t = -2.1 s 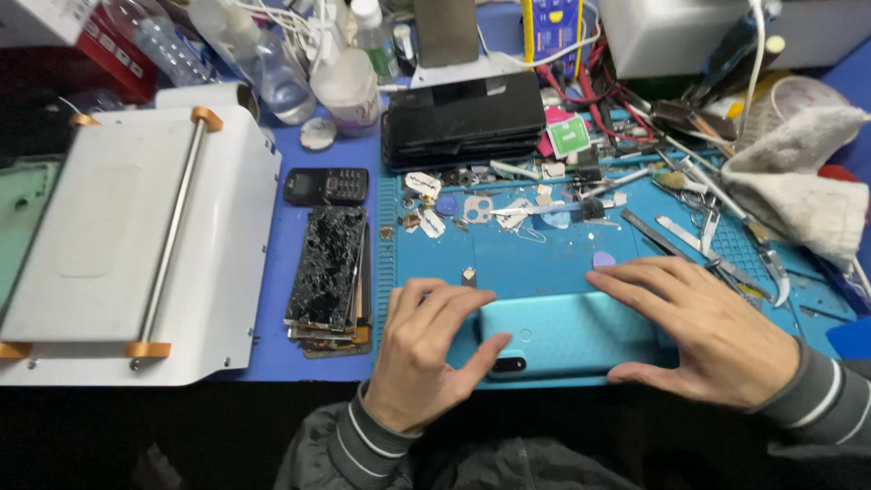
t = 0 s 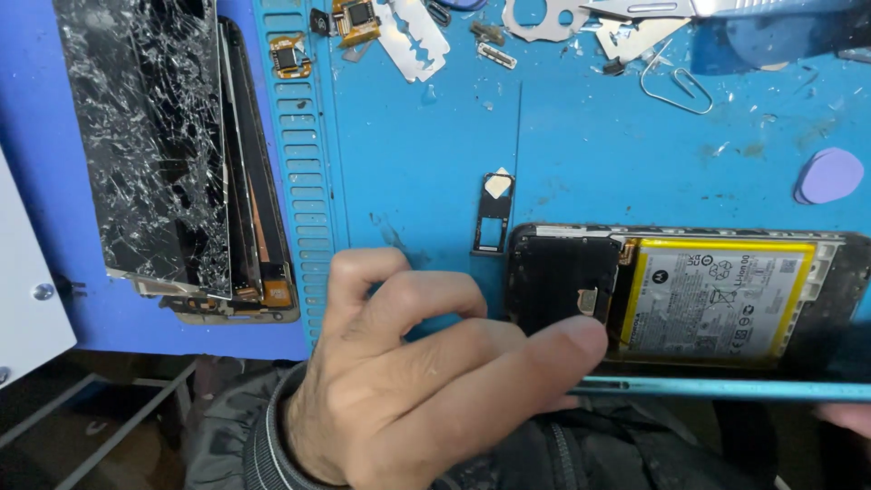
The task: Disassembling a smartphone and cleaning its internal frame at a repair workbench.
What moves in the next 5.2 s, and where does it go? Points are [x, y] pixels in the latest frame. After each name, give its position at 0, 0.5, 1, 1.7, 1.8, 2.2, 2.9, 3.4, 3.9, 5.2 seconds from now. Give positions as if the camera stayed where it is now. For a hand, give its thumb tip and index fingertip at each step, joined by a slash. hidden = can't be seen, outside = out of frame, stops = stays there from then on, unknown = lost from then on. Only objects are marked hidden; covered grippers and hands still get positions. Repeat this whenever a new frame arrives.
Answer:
teal phone back cover: [721, 387] [699, 387] [704, 318] [726, 356] [743, 353] [773, 302] [722, 390] [707, 330] [702, 391] [693, 355]
left hand: [564, 382]/[587, 332] [558, 361]/[588, 356] [556, 344]/[546, 264] [506, 399]/[529, 383] [483, 400]/[532, 404] [468, 411]/[520, 448] [555, 487]/[559, 411] [589, 459]/[648, 275] [583, 427]/[655, 277] [575, 405]/[619, 303]

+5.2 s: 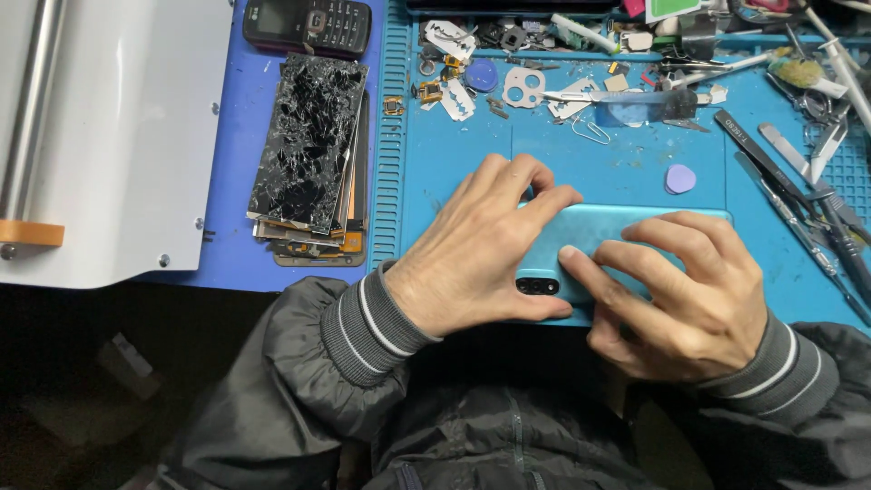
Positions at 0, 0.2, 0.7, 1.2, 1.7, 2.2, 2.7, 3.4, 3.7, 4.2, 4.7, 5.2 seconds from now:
teal phone back cover: [612, 245] [611, 249] [619, 260] [621, 299] [638, 403] [659, 260] [785, 254] [376, 286] [390, 277] [399, 273] [404, 262] [418, 246]
SIM tray: [501, 194] [501, 194] [501, 194] [501, 194] [501, 194] [501, 194] [501, 194] [501, 194] [501, 194] [485, 197] [483, 175] [432, 240]
left hand: [558, 305]/[574, 203] [555, 303]/[574, 206] [558, 309]/[579, 211] [560, 337]/[587, 258] [519, 428]/[532, 267] [541, 335]/[514, 192] [525, 290]/[502, 302] [339, 284]/[346, 326] [357, 268]/[351, 317] [370, 260]/[364, 308] [372, 258]/[382, 282] [379, 247]/[377, 242]
right hand: [593, 297]/[567, 256] [594, 301]/[566, 258] [592, 301]/[570, 260] [674, 314]/[702, 263] [731, 471]/[726, 422] [702, 297]/[687, 307] [801, 354]/[817, 319] [523, 189]/[510, 171] [495, 167]/[493, 155] [495, 178]/[492, 166] [497, 157]/[501, 149] [431, 197]/[432, 158]

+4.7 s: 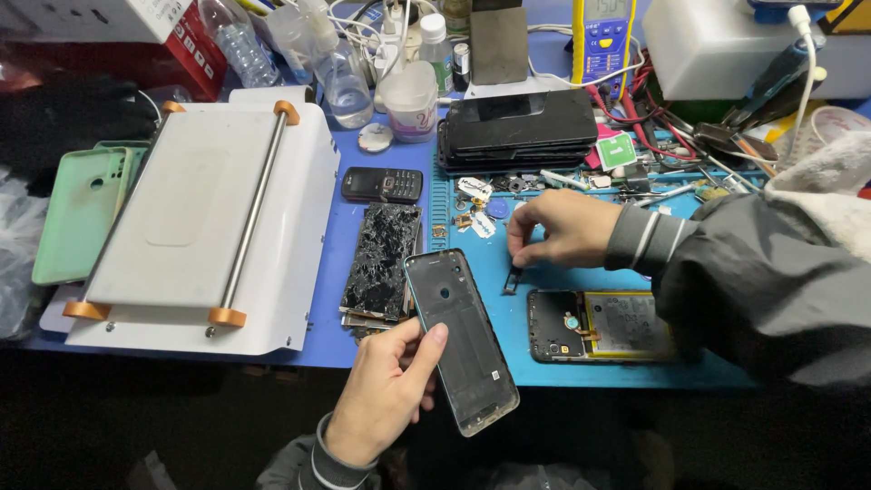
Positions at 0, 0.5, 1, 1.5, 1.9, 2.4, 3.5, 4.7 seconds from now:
teal phone back cover: [463, 340] [472, 329] [473, 311] [494, 293] stops
phone body with yellow-edged battery: [606, 327] [606, 327] [606, 327] [606, 327] [606, 327] [606, 327] [637, 340] [627, 321]
SIM tray: [513, 279] [480, 327] [483, 310] [494, 303] stops
small white SIM card: hidden hidden hidden [504, 296] [487, 330] stops
small white toothbrush head: [710, 195] [710, 195] [710, 195] [710, 195] [710, 195] [710, 195] [710, 195] [749, 203]
left hand: [442, 334]/[447, 356] [446, 327]/[442, 326] [446, 306]/[441, 294] [437, 314]/[436, 300] [435, 361]/[434, 348] [512, 362]/[528, 348] [604, 379]/[581, 300] [628, 299]/[626, 276]
right hand: [523, 265]/[525, 259] [480, 291]/[479, 266] [529, 292]/[528, 283] [521, 305]/[513, 290] [654, 258]/[646, 246] outside [708, 341]/[708, 293] [764, 221]/[755, 201]

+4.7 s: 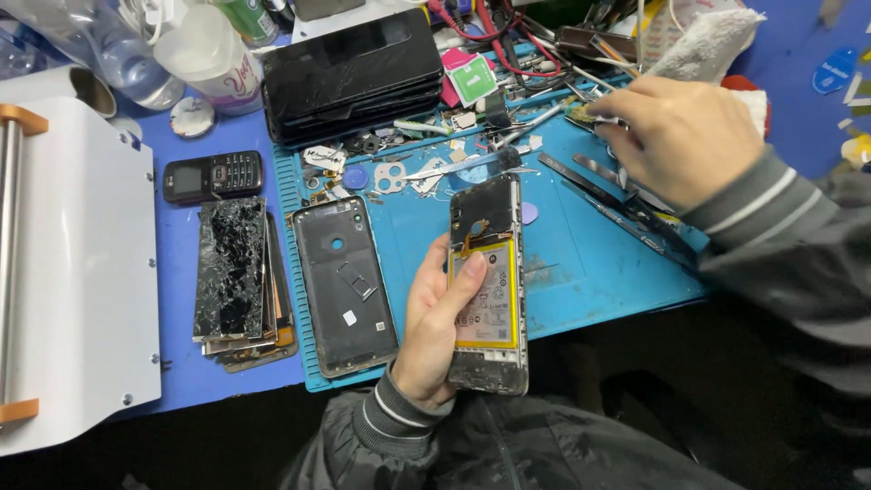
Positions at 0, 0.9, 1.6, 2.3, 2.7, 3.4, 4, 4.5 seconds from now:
phone body with yellow-edged battery: [487, 283] [489, 291] [499, 298] [486, 262] [480, 259] [476, 263] [472, 264] [476, 282]
small white toothbrush head: [591, 116] [604, 183] [536, 256] [522, 279] [509, 314] [507, 347] [506, 344] [508, 330]
left hand: [477, 264]/[482, 229] [475, 280]/[476, 214] [484, 287]/[484, 219] [467, 263]/[465, 203] [464, 258]/[461, 208] [456, 264]/[454, 205] [458, 269]/[441, 201] [460, 281]/[455, 211]
right hand: [614, 129]/[603, 108] [623, 168]/[606, 119] [549, 229]/[541, 230] [529, 266]/[526, 269] [514, 286]/[508, 285] [516, 309]/[506, 305] [513, 315]/[504, 313] [517, 285]/[511, 280]

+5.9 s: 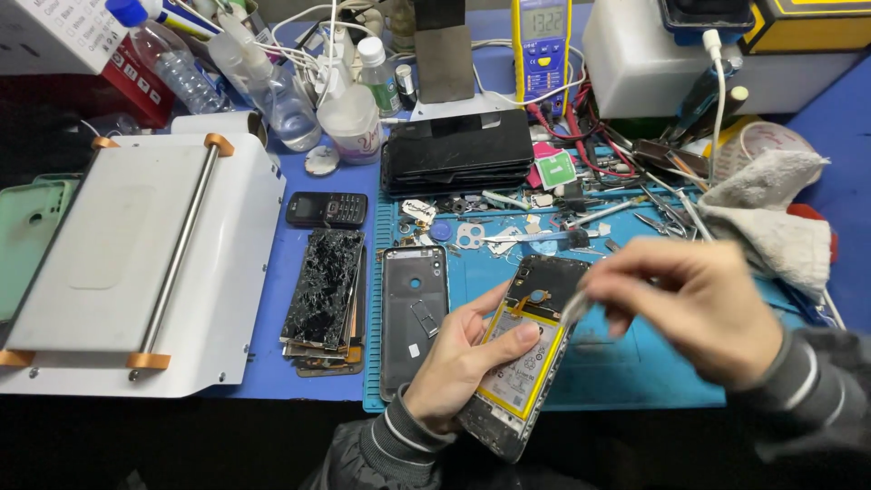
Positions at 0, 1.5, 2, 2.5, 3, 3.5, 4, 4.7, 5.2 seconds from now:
phone body with yellow-edged battery: [525, 357] [524, 343] [526, 352] [550, 315] [543, 294] [531, 312] [523, 318] [530, 325] [529, 342]
small white toothbrush head: [576, 308] [592, 241] [574, 325] [584, 290] [574, 285] [582, 271] [551, 260] [541, 281] [525, 319]
left hand: [530, 335]/[537, 282] [528, 335]/[524, 272] [526, 339]/[527, 273] [568, 329]/[520, 267] [574, 330]/[547, 273] [545, 298]/[530, 252] [544, 314]/[534, 263] [549, 313]/[539, 262] [554, 320]/[548, 266]
right hand: [603, 289]/[592, 283] [617, 257]/[613, 244] [610, 290]/[607, 282] [613, 293]/[609, 281] [600, 290]/[601, 269] [614, 270]/[606, 252] [569, 287]/[561, 269] [575, 273]/[565, 252] [553, 305]/[538, 281]

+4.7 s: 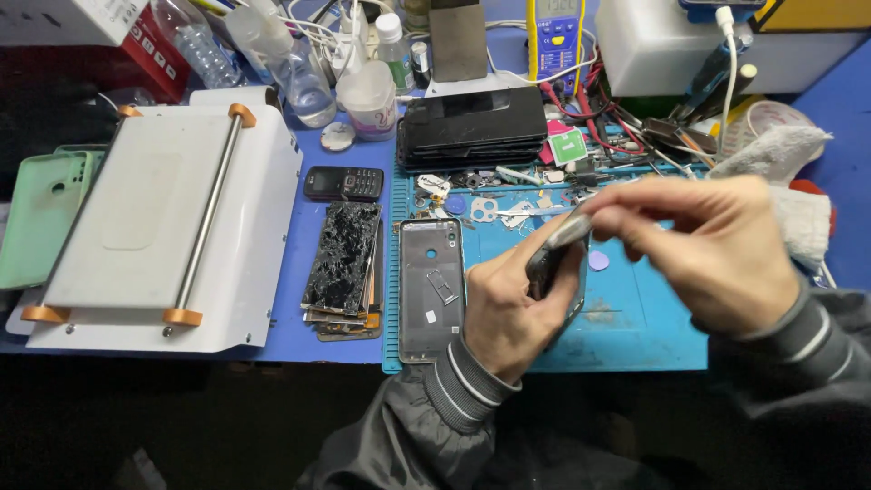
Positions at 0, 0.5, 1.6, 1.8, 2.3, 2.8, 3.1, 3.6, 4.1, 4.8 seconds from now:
small white toothbrush head: [569, 231] [553, 267] [599, 196] [574, 222] [592, 222] [591, 194] [613, 196] [540, 261] [555, 250] [620, 207]
right hand: [604, 223]/[594, 203] [581, 253]/[568, 230] [612, 207]/[601, 189] [603, 224]/[588, 202] [610, 239]/[595, 218] [611, 195]/[603, 176] [659, 184]/[654, 164] [591, 242]/[578, 224] [603, 227]/[594, 211] [657, 192]/[643, 182]

